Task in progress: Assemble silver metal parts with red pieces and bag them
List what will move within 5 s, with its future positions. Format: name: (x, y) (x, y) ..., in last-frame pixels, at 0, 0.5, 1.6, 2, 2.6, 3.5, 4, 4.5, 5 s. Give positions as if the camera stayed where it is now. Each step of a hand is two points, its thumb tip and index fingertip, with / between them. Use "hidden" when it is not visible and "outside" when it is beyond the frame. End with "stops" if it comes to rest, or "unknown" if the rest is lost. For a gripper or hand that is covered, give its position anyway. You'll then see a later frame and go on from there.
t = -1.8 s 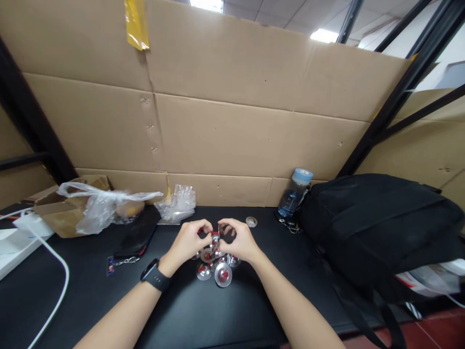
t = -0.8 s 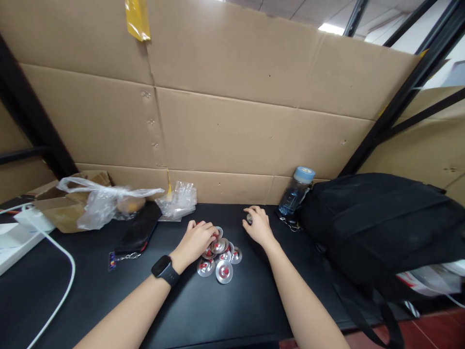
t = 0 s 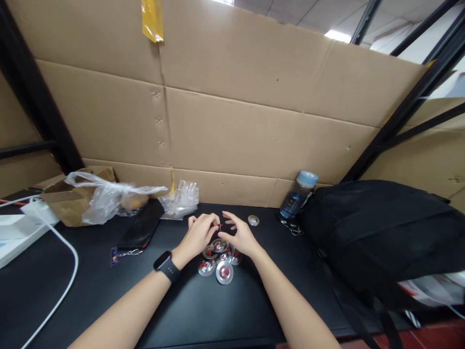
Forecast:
silver metal disc: hidden (199, 247) (199, 247) (199, 247) (199, 247) (199, 247) (199, 247) (199, 247) (209, 236)
silver metal disc: hidden hidden hidden hidden (222, 247) (219, 244) (234, 223) (255, 219) hidden
silver metal disc: (219, 246) (219, 246) (219, 235) (223, 227) (228, 225) hidden hidden hidden hidden
silver metal disc: (219, 227) (246, 219) hidden hidden hidden hidden hidden hidden hidden
left hand: (216, 226)/(218, 227) (202, 222)/(206, 219) (218, 229)/(215, 229) (217, 225)/(216, 224) (208, 225)/(210, 223) (220, 240)/(219, 242) (212, 226)/(213, 226) (197, 240)/(207, 237) (212, 232)/(212, 234)
right hand: (221, 235)/(223, 213) (244, 225)/(242, 210) (217, 245)/(217, 228) (219, 239)/(219, 219) (229, 234)/(227, 218) (240, 229)/(239, 214) (226, 232)/(230, 218) (252, 221)/(252, 216) (212, 247)/(214, 230)

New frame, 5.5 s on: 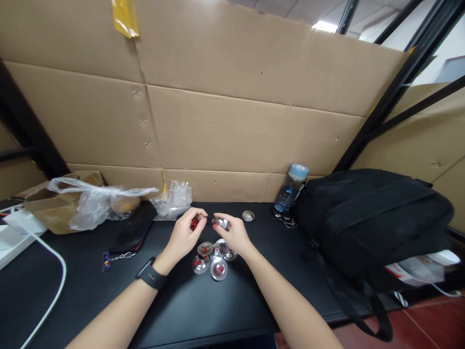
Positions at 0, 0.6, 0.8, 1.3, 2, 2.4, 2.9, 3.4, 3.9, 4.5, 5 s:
silver metal disc: (217, 251) (217, 251) (217, 251) (217, 251) (217, 251) (217, 251) (217, 251) (217, 252) (213, 237) (212, 225) (247, 214)
silver metal disc: (205, 249) (205, 249) (205, 249) (205, 249) (207, 254) (210, 227) (247, 214) (246, 215) hidden hidden hidden
silver metal disc: (220, 223) (211, 224) (213, 223) (248, 214) hidden hidden hidden hidden hidden hidden hidden
left hand: (205, 220)/(206, 219) (212, 228)/(213, 227) (209, 229)/(210, 229) (197, 228)/(198, 226) (210, 256)/(210, 258) (207, 227)/(210, 227) (203, 232)/(206, 232) (219, 256)/(224, 255) (214, 234)/(218, 235) (212, 229)/(210, 223) (196, 226)/(198, 225)
right hand: (213, 226)/(212, 215) (209, 232)/(208, 218) (209, 229)/(208, 216) (245, 215)/(246, 208) (225, 228)/(221, 215) (210, 239)/(208, 219) (248, 215)/(248, 211) (245, 221)/(244, 213) (221, 242)/(217, 224) (211, 231)/(212, 219) (246, 214)/(248, 208)

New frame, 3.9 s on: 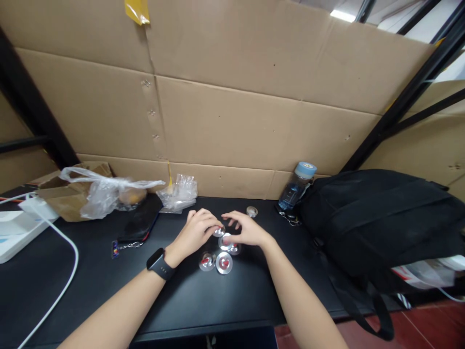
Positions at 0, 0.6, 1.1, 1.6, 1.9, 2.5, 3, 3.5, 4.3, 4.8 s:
silver metal disc: (235, 248) (235, 248) (235, 248) (235, 248) (235, 248) (235, 248) (235, 248) (233, 246) (218, 223) (230, 215)
silver metal disc: (227, 242) (227, 242) (227, 242) (223, 238) (220, 228) (247, 208) hidden hidden hidden hidden
silver metal disc: (219, 231) (218, 220) (252, 210) (250, 211) hidden hidden hidden hidden hidden hidden
red plastic pin: (235, 247) (235, 247) (235, 247) (235, 247) (235, 247) (235, 247) (235, 247) (234, 243) (216, 222) (216, 215)
left hand: (220, 228)/(223, 229) (218, 223)/(216, 217) (201, 219)/(204, 218) (223, 239)/(221, 243) (215, 228)/(218, 229) (200, 216)/(201, 214) (210, 225)/(214, 225) (211, 228)/(215, 231) (217, 223)/(217, 224) (211, 216)/(211, 220)
right hand: (226, 236)/(222, 218) (216, 225)/(218, 213) (250, 210)/(252, 205) (244, 212)/(244, 201) (220, 238)/(218, 213) (243, 212)/(244, 202) (244, 224)/(240, 214) (233, 253)/(226, 245) (219, 227)/(219, 221) (228, 221)/(228, 211)

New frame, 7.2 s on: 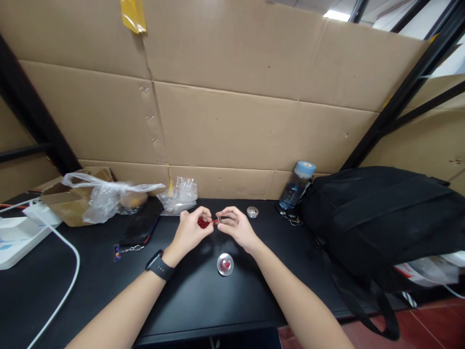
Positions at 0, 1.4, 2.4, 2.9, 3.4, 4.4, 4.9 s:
silver metal disc: (225, 264) (219, 260) (222, 226) (244, 208) (253, 211) stops
red plastic pin: (227, 265) hidden (222, 227) (211, 216) hidden hidden hidden
left hand: (211, 223)/(210, 219) (222, 259)/(222, 261) (218, 225)/(219, 226) (208, 215)/(207, 218) (201, 216)/(201, 219) (208, 225)/(207, 215) (211, 225)/(213, 217)
right hand: (220, 226)/(225, 213) (231, 255)/(223, 233) (214, 242)/(215, 220) (236, 214)/(241, 203) (248, 213)/(250, 208) (252, 217)/(250, 210) (252, 218)/(250, 208)

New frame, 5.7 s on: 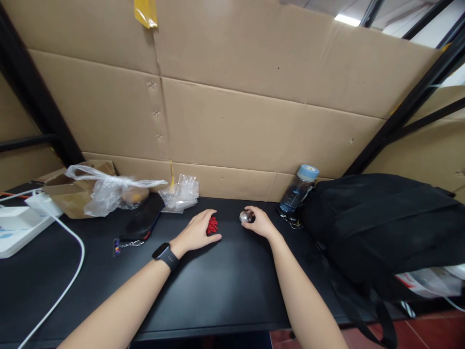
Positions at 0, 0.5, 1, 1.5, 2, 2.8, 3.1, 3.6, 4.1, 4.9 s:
silver metal disc: (245, 216) (245, 216) (245, 216) (245, 216) (245, 215) (246, 214) (245, 210) (221, 217) (219, 220) (221, 230)
red plastic pin: hidden hidden hidden hidden hidden hidden (217, 220) (215, 218) (216, 220) (225, 230)
left hand: (219, 236)/(218, 213) (213, 238)/(209, 212) (214, 237)/(210, 214) (214, 227)/(216, 216) (215, 226)/(215, 226) (218, 221)/(219, 222) (216, 218)/(218, 218) (214, 216)/(217, 218) (214, 220)/(219, 221) (214, 231)/(219, 220)
right hand: (244, 224)/(245, 210) (241, 233)/(248, 210) (241, 232)/(249, 209) (242, 228)/(246, 209) (245, 222)/(246, 213) (245, 220)/(248, 212) (243, 217)/(246, 207) (218, 225)/(223, 210) (215, 229)/(219, 214) (227, 228)/(228, 230)

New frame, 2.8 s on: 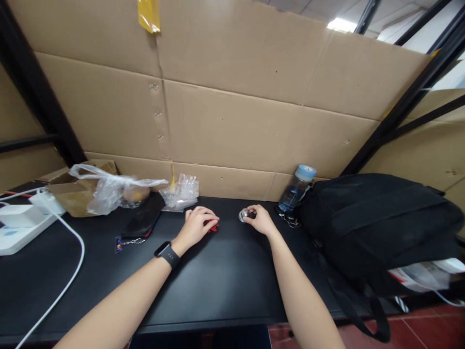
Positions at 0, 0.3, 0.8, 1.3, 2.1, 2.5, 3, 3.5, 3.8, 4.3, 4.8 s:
silver metal disc: (245, 213) (245, 209) (221, 215) (219, 218) (221, 228) (229, 242) stops
silver metal disc: hidden hidden hidden hidden hidden hidden (244, 215) (245, 213) (227, 213) (220, 217) (221, 219)
red plastic pin: hidden (216, 218) (215, 216) (216, 218) (225, 228) (231, 236) stops
left hand: (218, 220)/(219, 221) (215, 217)/(218, 217) (214, 215)/(216, 216) (214, 219)/(218, 219) (213, 229)/(218, 219) (207, 229)/(210, 227) (211, 226)/(211, 229) (212, 215)/(214, 215) (215, 214)/(216, 215) (216, 219)/(219, 218) (216, 219)/(218, 219)
right hand: (245, 219)/(247, 211) (243, 215)/(245, 206) (217, 223)/(222, 208) (215, 227)/(219, 212) (227, 226)/(228, 228) (231, 239)/(234, 240) (243, 221)/(242, 211) (242, 219)/(243, 208) (223, 222)/(227, 207) (216, 228)/(223, 214) (224, 219)/(223, 223)

